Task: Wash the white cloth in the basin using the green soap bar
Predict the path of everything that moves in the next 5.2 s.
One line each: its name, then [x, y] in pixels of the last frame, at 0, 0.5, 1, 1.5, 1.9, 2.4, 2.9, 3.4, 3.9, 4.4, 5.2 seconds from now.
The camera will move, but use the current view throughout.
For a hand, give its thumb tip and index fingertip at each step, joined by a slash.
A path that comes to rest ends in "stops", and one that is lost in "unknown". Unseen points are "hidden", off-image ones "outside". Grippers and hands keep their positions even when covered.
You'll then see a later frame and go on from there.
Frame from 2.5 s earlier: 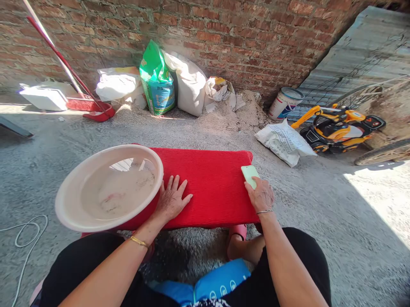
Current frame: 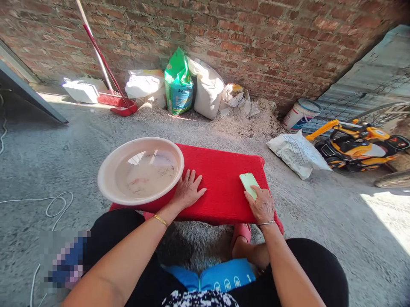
pale green soap bar: [250, 184] [240, 177] [244, 175] [247, 175] [262, 176] [264, 177] [265, 178] [268, 179] [239, 168] [257, 191] [257, 191]
right hand: [247, 192]/[252, 187] [239, 184]/[243, 179] [242, 181]/[246, 177] [244, 181]/[250, 176] [255, 179]/[263, 177] [257, 180]/[264, 178] [257, 182]/[265, 179] [260, 182]/[268, 179] [238, 175]/[243, 171] [254, 198]/[258, 192] [252, 199]/[256, 192]

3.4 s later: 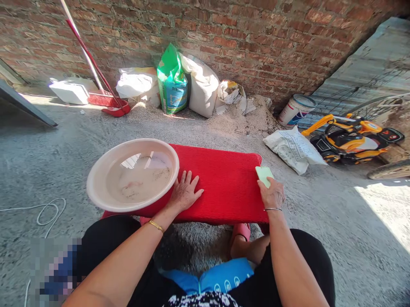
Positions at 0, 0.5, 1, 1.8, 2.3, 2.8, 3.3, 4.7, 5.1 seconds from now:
pale green soap bar: [265, 177] [236, 167] [255, 190] stops
left hand: [201, 190]/[197, 177] [202, 190]/[198, 178] [201, 190]/[197, 177] [219, 235]/[216, 207] [195, 186]/[190, 172] [198, 185]/[188, 171] [227, 240]/[229, 211] [211, 196]/[202, 176] [226, 229]/[228, 203]
right hand: [257, 180]/[265, 177] [235, 174]/[240, 169] [251, 197]/[256, 191] stops

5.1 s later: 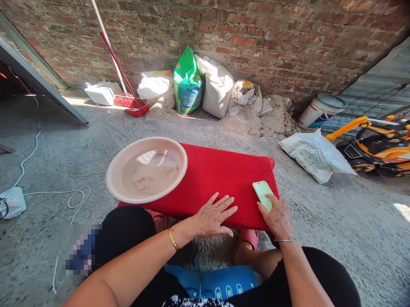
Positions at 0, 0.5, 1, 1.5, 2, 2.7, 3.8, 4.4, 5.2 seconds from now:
pale green soap bar: [264, 195] [264, 195] [264, 195] [265, 194] [265, 195] [239, 184] [224, 177] [238, 190] [211, 191]
left hand: [231, 232]/[235, 205] [232, 213]/[227, 190] [208, 195]/[202, 177] [219, 207]/[214, 188] [212, 209]/[211, 190] [198, 206]/[197, 190] [197, 218]/[198, 190] [196, 217]/[199, 190] [188, 203]/[193, 198]
right hand: [259, 201]/[266, 195] [259, 202]/[265, 195] [259, 201]/[265, 195] [258, 201]/[266, 195] [260, 199]/[266, 195] [233, 189]/[240, 185] [219, 184]/[227, 178] [228, 194]/[237, 189] [207, 201]/[214, 193]

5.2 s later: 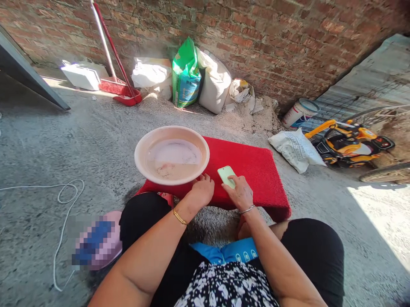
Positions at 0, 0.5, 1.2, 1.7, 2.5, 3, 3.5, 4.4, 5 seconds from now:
pale green soap bar: [227, 177] [235, 181] [223, 188] [224, 189] [209, 189] [211, 178] [213, 176] [237, 179] [244, 182]
left hand: [209, 187]/[211, 183] [209, 185]/[210, 184] [208, 181]/[210, 180] [213, 196]/[210, 196] [205, 235]/[210, 233] [210, 228]/[214, 225] [213, 225]/[215, 222] [216, 220]/[216, 219] [217, 221]/[218, 218]
right hand: [225, 184]/[230, 178] [232, 189]/[237, 183] [222, 197]/[226, 190] [219, 197]/[228, 194] [207, 203]/[216, 198] [205, 184]/[215, 184] [206, 179]/[216, 182] [229, 181]/[237, 187] [238, 185]/[246, 190]

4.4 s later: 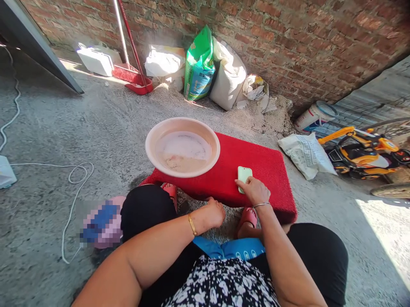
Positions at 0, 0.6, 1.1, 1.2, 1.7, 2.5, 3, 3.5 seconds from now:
pale green soap bar: [245, 178] [252, 182] [239, 181] [253, 183] [251, 186] [272, 192] stops
left hand: [220, 217]/[220, 215] [221, 217]/[222, 215] [220, 215]/[222, 213] [222, 215]/[222, 213] [221, 214]/[222, 212] [220, 216]/[222, 214] [221, 214]/[222, 213] [235, 191]/[234, 189]
right hand: [236, 179]/[244, 186] [245, 184]/[253, 190] [235, 186]/[242, 191] [246, 187]/[254, 194] [247, 191]/[255, 197] [262, 196]/[270, 204] [261, 199]/[269, 207] [263, 200]/[271, 207]

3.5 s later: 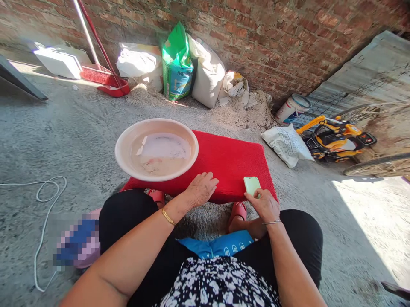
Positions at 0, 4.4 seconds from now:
pale green soap bar: [252, 187] [247, 174]
left hand: [216, 189]/[216, 186] [215, 188]/[217, 178]

